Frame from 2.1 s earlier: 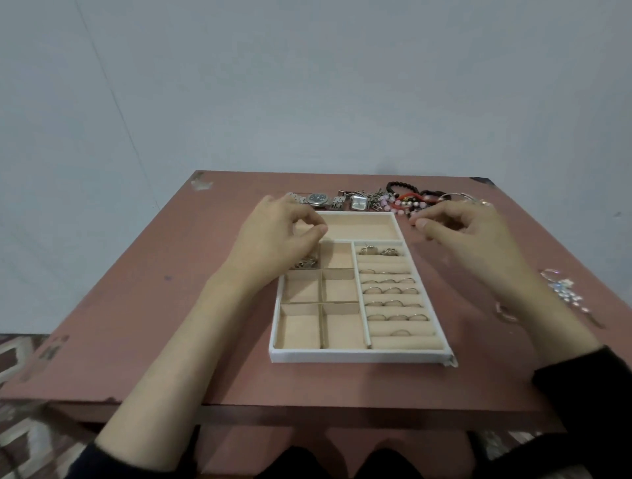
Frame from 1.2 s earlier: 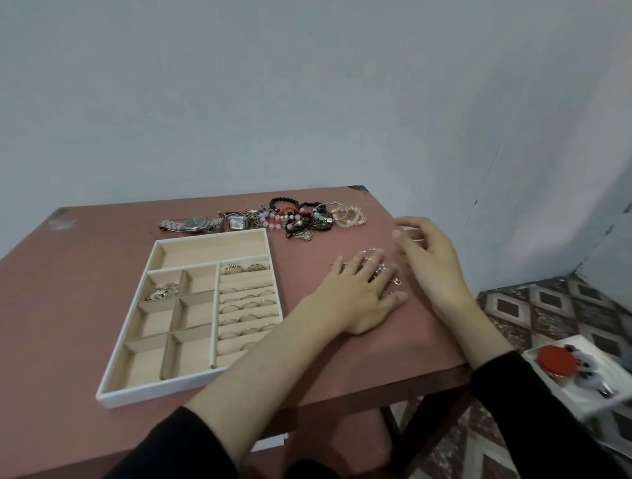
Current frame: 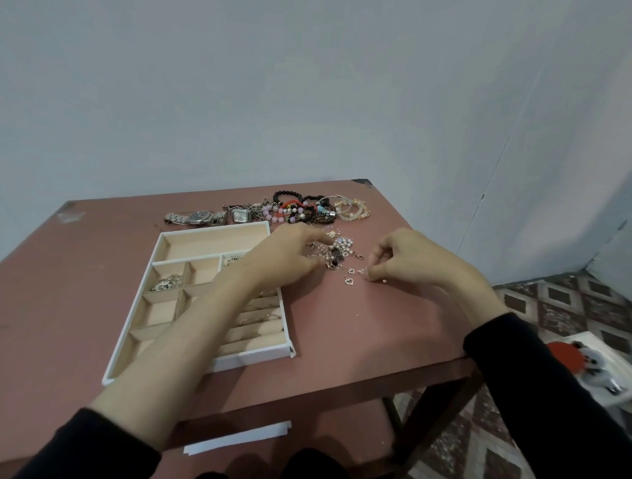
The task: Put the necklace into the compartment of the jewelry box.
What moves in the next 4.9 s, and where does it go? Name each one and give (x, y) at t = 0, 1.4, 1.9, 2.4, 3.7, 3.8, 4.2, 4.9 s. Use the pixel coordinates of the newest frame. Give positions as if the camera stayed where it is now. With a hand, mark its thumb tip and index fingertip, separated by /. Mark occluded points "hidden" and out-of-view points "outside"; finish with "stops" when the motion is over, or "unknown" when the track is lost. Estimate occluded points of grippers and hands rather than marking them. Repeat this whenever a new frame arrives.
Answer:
pearl strand with black square charm: (342, 248) (333, 246) (245, 260) hidden (253, 259) (253, 259) (266, 261) (267, 221)
short sparkly link chain: hidden (331, 234) (233, 240) (158, 294) (161, 312) stops
white flower jewelry piece: (333, 236) (292, 219) (163, 218) (128, 257) (199, 275) hidden hidden hidden
left hand: (323, 254)/(336, 236) (278, 212)/(281, 221) (145, 210)/(149, 217) (125, 243)/(130, 244) (211, 259)/(213, 259) (230, 250)/(225, 251) (281, 266)/(288, 255) (284, 184)/(281, 186)
right hand: (363, 276)/(369, 274) (333, 231)/(323, 201) (236, 229)/(216, 196) (160, 279)/(121, 263) (284, 227)/(270, 220) (288, 225)/(272, 217) (299, 223)/(286, 214) (332, 231)/(323, 226)

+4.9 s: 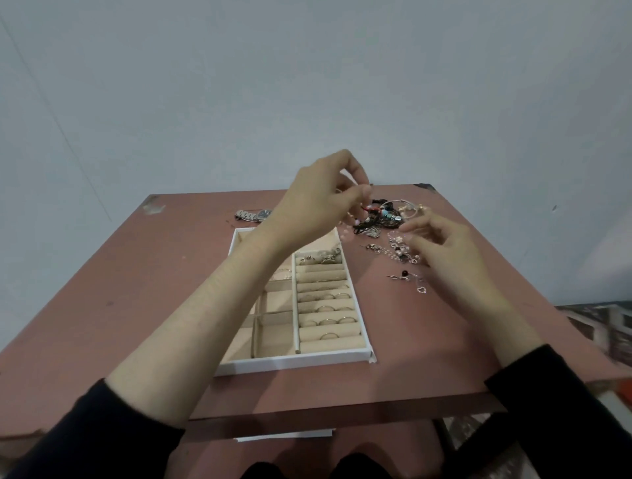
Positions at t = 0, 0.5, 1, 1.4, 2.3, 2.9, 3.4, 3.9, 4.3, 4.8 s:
pearl strand with black square charm: (348, 223) (416, 244) (407, 255) (392, 252) (271, 237) (262, 261) (266, 272) (248, 255) (270, 251) (281, 241)
heart chain with black bead: (409, 278) (409, 278) (418, 285) (414, 219) (300, 212) (286, 224) (280, 268) (273, 301) stops
left hand: (369, 187)/(366, 189) (437, 180)/(433, 182) (424, 197)/(420, 198) (395, 194)/(392, 196) (269, 163)/(264, 163) (258, 174)/(252, 177) (267, 204)/(264, 205) (257, 167)/(252, 168) (263, 171)/(258, 174) (269, 151)/(266, 152)
right hand: (405, 237)/(397, 232) (411, 269)/(411, 266) (404, 272)/(411, 274) (416, 220)/(415, 220) (307, 205)/(306, 206) (294, 214)/(292, 213) (280, 260)/(279, 259) (278, 279)/(267, 269) (322, 242)/(312, 237) (357, 243)/(347, 237)

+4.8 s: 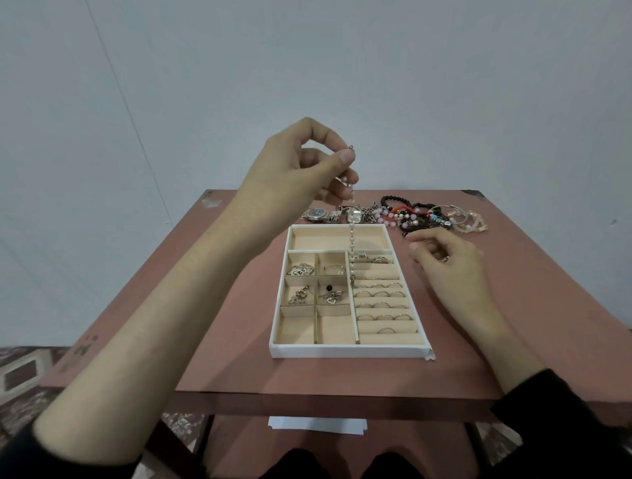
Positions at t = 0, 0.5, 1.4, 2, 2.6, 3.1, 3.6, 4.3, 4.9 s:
pearl strand with black square charm: (353, 237) (342, 261) hidden hidden hidden hidden hidden hidden hidden
pearl strand with black square charm: (461, 258) (461, 258) (461, 258) (468, 257) (478, 244) (485, 238) (490, 223) (477, 229) (454, 242)
left hand: (350, 153)/(346, 154) (346, 193)/(343, 194) (433, 244)/(441, 243) (421, 241)/(438, 242) (433, 243)/(446, 241) (429, 250)/(433, 256) (460, 265)/(456, 243) (456, 229)/(458, 236) (466, 209)/(472, 207)
right hand: (413, 244)/(404, 239) (415, 246)/(406, 240) (474, 247)/(468, 242) (453, 260)/(446, 258) (487, 226)/(482, 216) (508, 215)/(513, 199) (505, 194)/(513, 171) (505, 231)/(501, 205) (467, 246)/(466, 224)

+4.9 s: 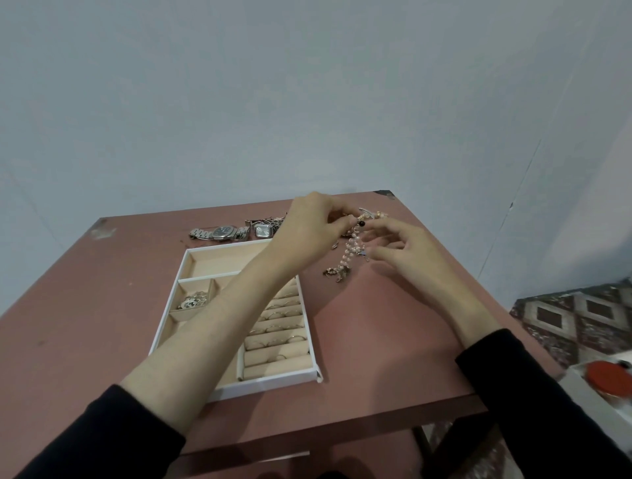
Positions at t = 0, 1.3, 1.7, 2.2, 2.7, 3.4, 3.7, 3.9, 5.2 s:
pearl strand with black square charm: (350, 249) (400, 227) (370, 227) (244, 263) (221, 313) (232, 319) stops
heart chain with black bead: (360, 224) (341, 262) (306, 221) (202, 227) (182, 249) (225, 307) (225, 316) (225, 316) hidden
left hand: (353, 214)/(361, 212) (334, 255)/(340, 262) (298, 215)/(302, 216) (195, 224)/(200, 220) (175, 244)/(181, 241) (219, 296)/(227, 298) (220, 300)/(229, 300) (223, 279)/(233, 283) (333, 272)/(333, 266)
right hand: (363, 251)/(357, 230) (405, 202)/(402, 205) (370, 205)/(366, 208) (233, 239)/(230, 232) (202, 300)/(194, 295) (300, 239)/(290, 239) (302, 241)/(291, 239) (313, 236)/(301, 233) (373, 230)/(365, 227)

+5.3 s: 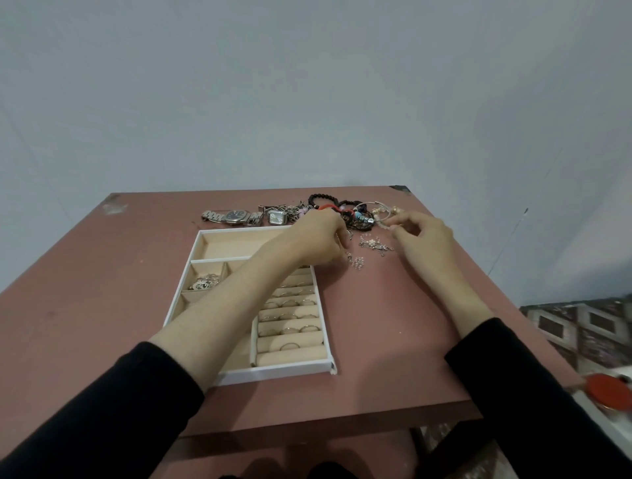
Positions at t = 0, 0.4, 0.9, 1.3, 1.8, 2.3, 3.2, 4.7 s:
short sparkly link chain: (354, 261) (349, 226) (339, 224) (253, 215) (196, 231) (196, 236) (198, 304) hidden
white flower jewelry piece: (369, 242) (369, 242) (367, 239) (304, 229) (241, 262) (236, 276) stops
left hand: (348, 260)/(349, 251) (344, 213)/(347, 214) (334, 209)/(336, 207) (248, 207)/(250, 203) (191, 222)/(187, 218) (188, 226)/(186, 223) (193, 295)/(205, 294) (332, 232)/(351, 231)
right hand: (392, 225)/(383, 222) (380, 235)/(373, 234) (367, 231)/(367, 236) (310, 222)/(305, 219) (232, 255)/(229, 250) (225, 263)/(224, 256) (292, 233)/(289, 225) (382, 248)/(384, 252)

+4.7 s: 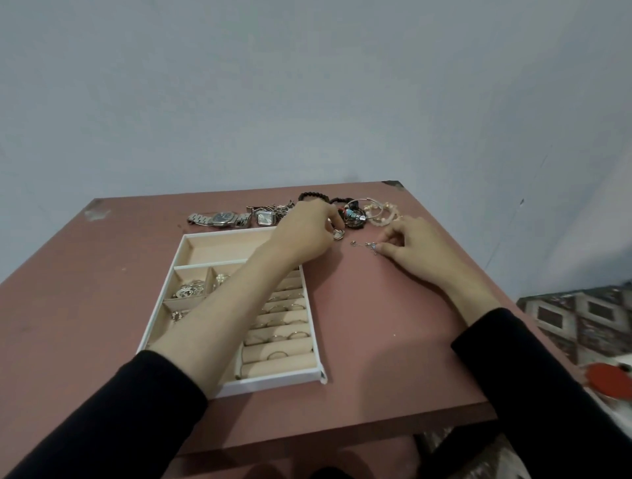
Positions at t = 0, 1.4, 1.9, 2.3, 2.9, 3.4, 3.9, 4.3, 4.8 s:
thin silver chain with blue stone: (372, 245) (376, 205) (376, 203) (352, 177) (199, 180) (188, 220) (224, 276) (212, 286) (213, 288)
silver wing-shaped ornament: (338, 235) (355, 263) (353, 257) (288, 217) (162, 251) (169, 259) stops
left hand: (322, 231)/(341, 229) (352, 254)/(350, 250) (357, 265)/(352, 251) (294, 218)/(296, 212) (162, 246)/(161, 243) (170, 252)/(172, 250) stops
right hand: (375, 246)/(376, 250) (377, 202)/(377, 198) (378, 202)/(379, 198) (357, 182)/(357, 178) (218, 184)/(216, 180) (206, 218)/(204, 214) (228, 263)/(228, 268) (181, 267)/(210, 266) (206, 263)/(216, 279)

